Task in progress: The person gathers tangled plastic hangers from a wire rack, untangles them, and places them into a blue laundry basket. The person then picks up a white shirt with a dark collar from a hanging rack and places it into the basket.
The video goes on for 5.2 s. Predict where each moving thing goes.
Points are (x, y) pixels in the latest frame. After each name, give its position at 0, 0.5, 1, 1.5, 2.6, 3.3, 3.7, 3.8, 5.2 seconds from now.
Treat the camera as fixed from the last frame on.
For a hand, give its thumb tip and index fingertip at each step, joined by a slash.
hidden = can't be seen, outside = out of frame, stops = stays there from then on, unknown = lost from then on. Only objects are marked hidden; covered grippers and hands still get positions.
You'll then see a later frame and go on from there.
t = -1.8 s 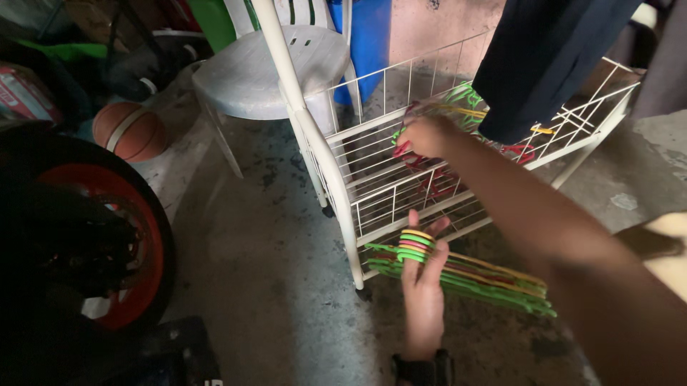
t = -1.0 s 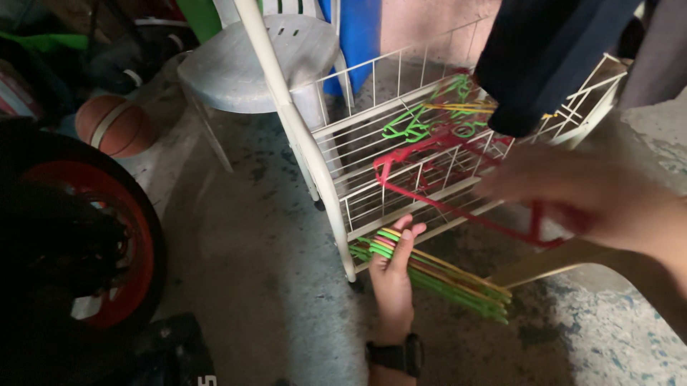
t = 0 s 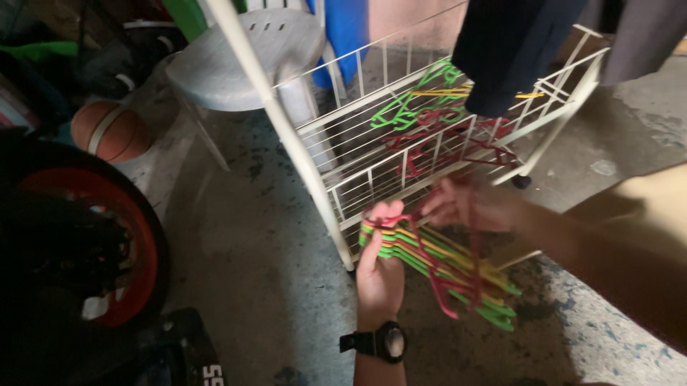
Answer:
bunch of green and orange hangers: (442, 268) (419, 248) (434, 259) (440, 262) (436, 262) (439, 263) (434, 260) stops
red plastic hanger: (445, 247) (433, 234) hidden hidden hidden hidden hidden hidden hidden
tangled red hangers: (445, 139) (445, 139) (418, 145) (422, 147) (440, 90) (418, 51) (420, 23) (422, 21) (454, 0)
left hand: (376, 230)/(382, 204) (429, 243)/(389, 195) (448, 242)/(408, 194) (439, 237)/(408, 195) (439, 235)/(406, 193) (447, 242)/(413, 194) (434, 236)/(404, 194) (433, 236)/(403, 194) (428, 231)/(399, 191)
right hand: (448, 181)/(439, 196) (447, 128)/(443, 129) (423, 143)/(400, 119) (430, 161)/(404, 141) (421, 62)/(423, 74) outside outside outside outside

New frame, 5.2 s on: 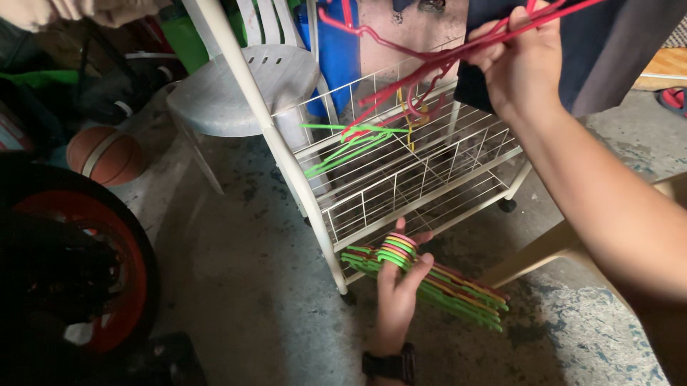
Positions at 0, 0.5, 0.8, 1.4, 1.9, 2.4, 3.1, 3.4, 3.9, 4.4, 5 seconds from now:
bunch of green and orange hangers: (432, 283) (433, 283) (430, 283) (426, 282) (424, 282) (419, 281) (419, 284) (421, 282) (412, 289) (405, 293) (414, 290)
tangled red hangers: (445, 56) (384, 93) (391, 67) (371, 115) (363, 124) (354, 127) (460, 184) (435, 229) (467, 217) (415, 216) (472, 152)
green plastic hanger: (352, 148) (352, 148) (352, 148) (352, 148) (352, 148) (352, 148) (352, 148) (352, 148) (352, 148) (352, 148) (360, 136)
left hand: (428, 256)/(400, 218) (432, 259)/(406, 221) (427, 257)/(401, 220) (427, 257)/(403, 221) (426, 257)/(403, 220) (426, 255)/(403, 219) (388, 244)/(389, 227) (374, 237)/(393, 228) (387, 239)/(391, 245) (390, 247)/(391, 239) (389, 248)/(387, 234)
right hand: (522, 8)/(522, 6) (405, 50)/(406, 33) (446, 50)/(428, 52) (406, 118)/(399, 115) (399, 118)/(395, 121) (388, 125)/(384, 123) (448, 154)/(429, 138) (426, 197)/(405, 186) (473, 171)/(455, 172) (401, 215)/(395, 211) (462, 138)/(451, 128)

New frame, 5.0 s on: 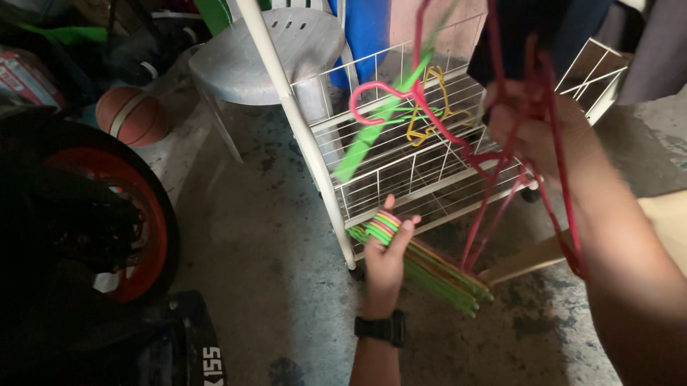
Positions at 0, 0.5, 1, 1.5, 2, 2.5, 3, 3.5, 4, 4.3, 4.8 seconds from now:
bunch of green and orange hangers: (424, 268) (421, 265) (413, 304) (429, 300) (418, 282) (426, 286) (419, 346) (413, 294) hidden hidden hidden
tangled red hangers: (505, 134) (507, 150) (511, 167) (469, 197) (488, 189) (459, 192) (434, 288) (661, 278) hidden hidden hidden
green plastic hanger: (386, 107) (410, 148) (412, 183) (412, 221) (423, 222) (415, 227) (413, 299) (603, 280) hidden hidden hidden
left hand: (404, 225)/(404, 211) (469, 270)/(444, 224) (427, 263)/(375, 224) (428, 259)/(434, 244) (430, 265)/(437, 261) (430, 262)/(429, 257) (438, 327)/(437, 322) outside/(669, 343) unknown
right hand: (496, 118)/(486, 106) (510, 156)/(504, 144) (523, 188)/(525, 188) (493, 206)/(469, 195) (476, 188)/(472, 187) (460, 191)/(457, 201) (462, 259)/(451, 270) (570, 203)/(621, 249) unknown

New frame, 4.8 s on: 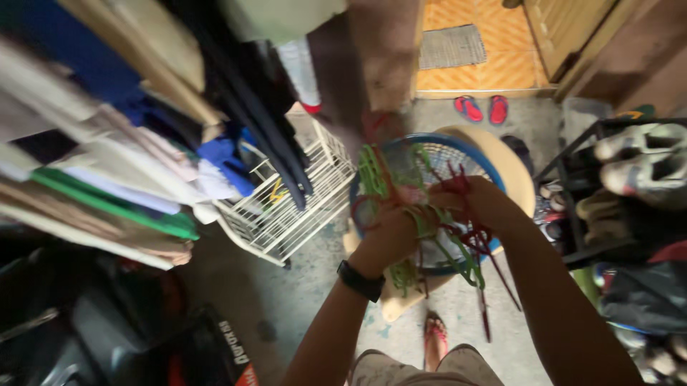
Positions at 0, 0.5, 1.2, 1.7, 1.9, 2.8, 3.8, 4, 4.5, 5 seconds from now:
bunch of green and orange hangers: (386, 214) (400, 226) (394, 221) (415, 226) (418, 225) (399, 220) (406, 229) (407, 232) (410, 220) (424, 207)
tangled red hangers: (440, 209) (440, 185) (405, 167) (385, 182) (381, 185) (392, 166) (407, 184) (410, 192) (399, 171) (406, 172)
green plastic hanger: (445, 231) (412, 143) (399, 132) (391, 125) (396, 114) hidden hidden hidden hidden hidden
left hand: (410, 238)/(411, 230) (407, 191)/(412, 180) (392, 170)/(392, 168) (406, 149)/(409, 152) (412, 137)/(417, 147) (409, 147)/(406, 151) (417, 153)/(411, 162) (413, 158)/(409, 170) (439, 170)/(423, 162) (433, 170)/(433, 156)
right hand: (435, 197)/(432, 194) (431, 158)/(428, 154) (422, 118)/(411, 129) (416, 133)/(406, 140) (413, 129)/(404, 138) (414, 118)/(404, 124) (427, 159)/(412, 144) (433, 158)/(422, 149) (418, 150)/(408, 128) (434, 143)/(428, 133)

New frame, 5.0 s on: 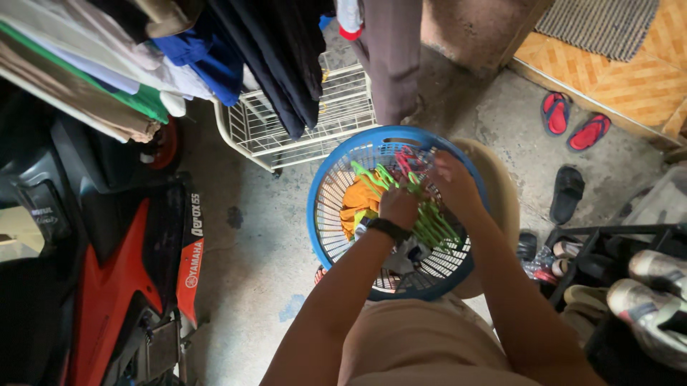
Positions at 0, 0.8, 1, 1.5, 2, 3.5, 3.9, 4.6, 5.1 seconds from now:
bunch of green and orange hangers: (413, 206) (401, 213) stops
tangled red hangers: (413, 166) (413, 185) stops
green plastic hanger: hidden (424, 188) (425, 187) (449, 175) (431, 183) outside (464, 23) outside outside
white garment with dark band: (399, 255) (399, 255) (399, 255) (399, 255) (399, 260) (374, 88) (377, 140) (371, 127) (358, 81)
left hand: (413, 202)/(425, 187) (380, 213)/(377, 204) (402, 246)/(402, 233) (368, 214)/(372, 207) (399, 243)/(400, 233) (274, 112)/(323, 100) (253, 57)/(303, 56) (228, 2)/outside outside
right hand: (433, 175)/(436, 159) (445, 200)/(445, 183) (451, 210)/(447, 193) (464, 200)/(464, 186) (455, 206)/(452, 188) (435, 5)/outside (474, 81)/(463, 50) (391, 50)/(377, 12) outside

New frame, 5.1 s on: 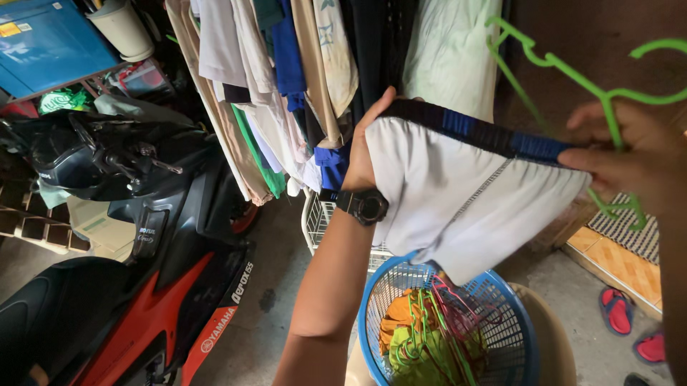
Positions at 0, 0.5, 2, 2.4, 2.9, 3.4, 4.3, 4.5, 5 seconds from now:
green plastic hanger: (585, 113) (596, 98) (544, 158) (562, 164) (489, 188) (513, 158) (457, 133) (469, 130) (428, 117)
white garment with dark band: (472, 188) (473, 197) (467, 196) (427, 164) (449, 206) (451, 199) (482, 205) (494, 211) (433, 185)
left hand: (389, 90)/(403, 103) (383, 95)/(404, 104) (411, 136)/(430, 96) (411, 120)/(441, 94) (450, 155)/(470, 142) (450, 138)/(481, 109) (411, 124)/(443, 88) (409, 144)/(441, 110) (346, 132)/(348, 119)
right hand: (572, 161)/(575, 128) (575, 150)/(587, 122) (546, 179)/(531, 177) (589, 175)/(559, 169) (490, 178)/(466, 174) (462, 213)/(456, 179) (536, 175)/(544, 141) (564, 154)/(560, 146) (542, 133)/(535, 108)

